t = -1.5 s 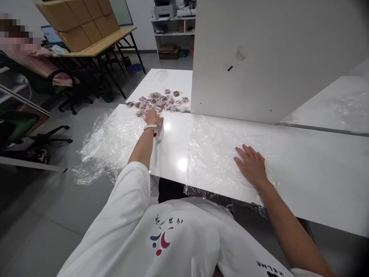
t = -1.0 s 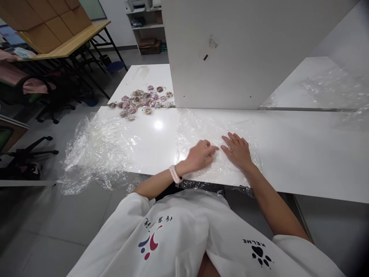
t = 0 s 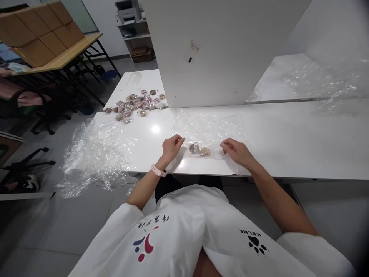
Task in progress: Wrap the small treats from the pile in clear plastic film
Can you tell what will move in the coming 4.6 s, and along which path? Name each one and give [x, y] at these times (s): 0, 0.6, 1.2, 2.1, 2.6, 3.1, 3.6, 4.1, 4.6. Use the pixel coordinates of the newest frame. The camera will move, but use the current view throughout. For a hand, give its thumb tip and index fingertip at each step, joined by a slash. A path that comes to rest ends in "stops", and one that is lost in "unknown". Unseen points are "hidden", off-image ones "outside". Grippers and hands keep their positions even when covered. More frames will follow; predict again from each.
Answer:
clear plastic film sheet: [208, 137] [206, 133] [203, 143] [200, 140] [212, 136] [199, 140] [233, 137] [212, 150] [281, 102]
pair of small round treats: [199, 150] [199, 146] [196, 152] [195, 141] [196, 134] [196, 136] [230, 133] [213, 147] [282, 99]
left hand: [184, 138]/[182, 144] [191, 146]/[195, 140] [184, 156]/[188, 153] [185, 145]/[187, 134] [184, 134]/[189, 131] [186, 135]/[185, 145] [193, 136]/[189, 131] [208, 143]/[215, 147] [195, 155]/[191, 145]
right hand: [222, 144]/[221, 149] [211, 149]/[206, 144] [211, 158]/[208, 153] [213, 141]/[211, 141] [223, 141]/[236, 131] [216, 139]/[206, 137] [217, 141]/[216, 134] [210, 153]/[217, 141] [281, 104]/[278, 106]

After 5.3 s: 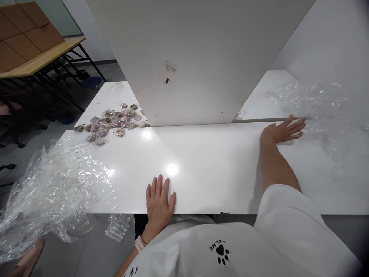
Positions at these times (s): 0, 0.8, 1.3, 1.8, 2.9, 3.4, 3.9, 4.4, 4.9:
clear plastic film sheet: [332, 146] [191, 186] [203, 217] [205, 190] [198, 176] [198, 176] [198, 176] [198, 180] [186, 169]
pair of small round treats: hidden hidden hidden hidden [116, 131] [119, 138] [138, 152] [174, 195] [174, 195]
left hand: [172, 194]/[169, 179] [165, 175]/[162, 162] [183, 206]/[192, 157] [138, 164]/[134, 171] [123, 138]/[117, 119] [125, 143]/[121, 136] [143, 156]/[143, 151] [169, 225]/[176, 207] [159, 174]/[158, 175]
right hand: [273, 124]/[280, 119] [207, 196]/[211, 183] outside/[201, 260] [247, 172]/[243, 172] [181, 201]/[176, 197] [181, 199]/[176, 197] [176, 216]/[170, 199] [193, 219]/[187, 214] [177, 176]/[181, 177]

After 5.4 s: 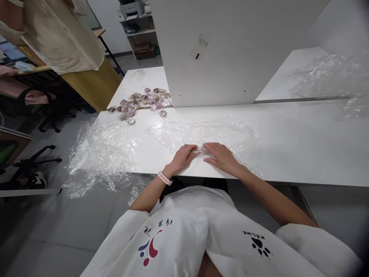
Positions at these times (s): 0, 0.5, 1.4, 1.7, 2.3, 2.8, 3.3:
clear plastic film sheet: [208, 140] [205, 151] [203, 147] [202, 146] [215, 149] [212, 141] [225, 166]
pair of small round treats: [200, 151] [201, 161] [201, 151] [201, 146] [203, 143] [205, 130] [228, 167]
left hand: [195, 154]/[197, 149] [194, 160]/[191, 153] [187, 154]/[190, 151] [187, 143]/[188, 142] [196, 137]/[200, 138] [209, 133]/[209, 130] [232, 177]/[226, 169]
right hand: [206, 154]/[203, 147] [216, 158]/[215, 153] [215, 153]/[212, 152] [215, 142]/[214, 144] [209, 154]/[211, 153] [223, 159]/[212, 158] [216, 147]/[208, 146]

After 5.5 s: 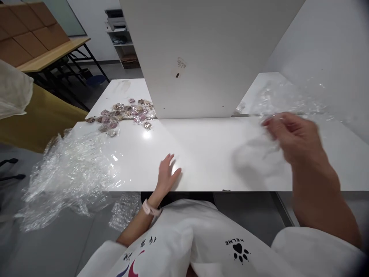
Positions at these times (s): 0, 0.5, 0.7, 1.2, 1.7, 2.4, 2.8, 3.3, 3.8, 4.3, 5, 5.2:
clear plastic film sheet: [274, 135] [211, 187] [214, 188] [186, 170] [187, 162] [187, 162] [187, 162] [187, 162] [188, 164] [182, 150] [180, 153] [182, 163]
pair of small round treats: hidden hidden hidden hidden [142, 123] [140, 118] [186, 151] [185, 165] [181, 171] [179, 155] [179, 156] [181, 166]
left hand: [180, 167]/[174, 154] [180, 155]/[178, 138] [190, 153]/[192, 140] [158, 139]/[161, 135] [153, 130]/[145, 114] [141, 122]/[144, 119] [173, 156]/[184, 151] [175, 175]/[188, 171] [164, 191]/[165, 190] [159, 149]/[160, 151] [170, 156]/[170, 154] [174, 163]/[170, 158]
right hand: [267, 117]/[264, 123] [243, 129]/[243, 139] [246, 132]/[237, 139] [217, 143]/[220, 140] [182, 167]/[177, 156] [182, 165]/[178, 154] [183, 155]/[179, 148] [188, 167]/[183, 160] [209, 189]/[203, 189] [191, 147]/[198, 151] [190, 157]/[187, 156] [190, 163]/[193, 166]

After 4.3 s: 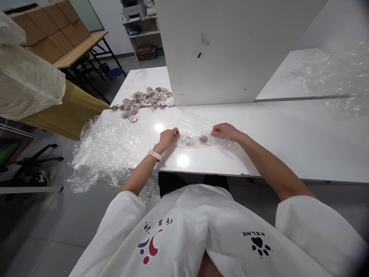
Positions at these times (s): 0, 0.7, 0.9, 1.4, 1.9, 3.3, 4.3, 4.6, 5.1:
clear plastic film sheet: [201, 134] [198, 137] [200, 147] [201, 145] [202, 143] [221, 159] [256, 104] [263, 93] hidden
pair of small round treats: [196, 140] [196, 141] [199, 150] [199, 147] [201, 143] [220, 159] [255, 105] [263, 93] hidden
clear plastic film sheet: hidden hidden hidden hidden hidden [362, 103] [362, 103] [367, 98] [300, 125]
left hand: [177, 133]/[178, 135] [188, 140]/[188, 138] [192, 146]/[188, 142] [186, 144]/[188, 145] [187, 150]/[190, 136] [227, 161]/[220, 156] [196, 156]/[195, 144] [196, 156]/[195, 144] [197, 154]/[196, 145]
right hand: [210, 131]/[216, 136] [209, 140]/[205, 140] [208, 146]/[211, 150] [215, 148]/[213, 150] [215, 147]/[214, 142] [219, 144]/[215, 143] unknown

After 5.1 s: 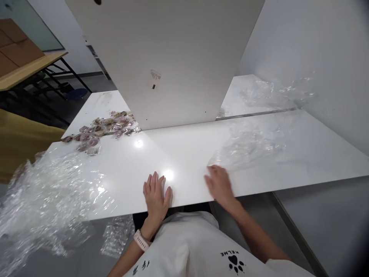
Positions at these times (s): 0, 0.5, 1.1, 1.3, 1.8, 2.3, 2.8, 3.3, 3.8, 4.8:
clear plastic film sheet: [251, 145] [193, 175] [179, 183] [185, 187] [182, 178] [175, 169] [180, 170] [180, 170] [178, 171] [178, 163]
pair of small round treats: hidden hidden hidden [110, 141] [122, 141] [115, 160] [175, 180] [175, 179] [174, 178] [173, 168]
left hand: [167, 187]/[165, 177] [157, 188]/[153, 188] [116, 183]/[116, 182] [123, 147]/[117, 139] [130, 148]/[130, 144] [121, 164]/[121, 158] [174, 191]/[183, 185] [160, 206]/[162, 196] [145, 191]/[147, 192] [161, 173]/[166, 165]
right hand: [207, 176]/[206, 169] [222, 171]/[233, 167] [207, 168]/[209, 158] [163, 178]/[163, 167] [163, 166]/[162, 154] [164, 155]/[160, 145] [188, 185]/[184, 173] [188, 191]/[183, 180] [193, 189]/[193, 185] [185, 171]/[183, 163]

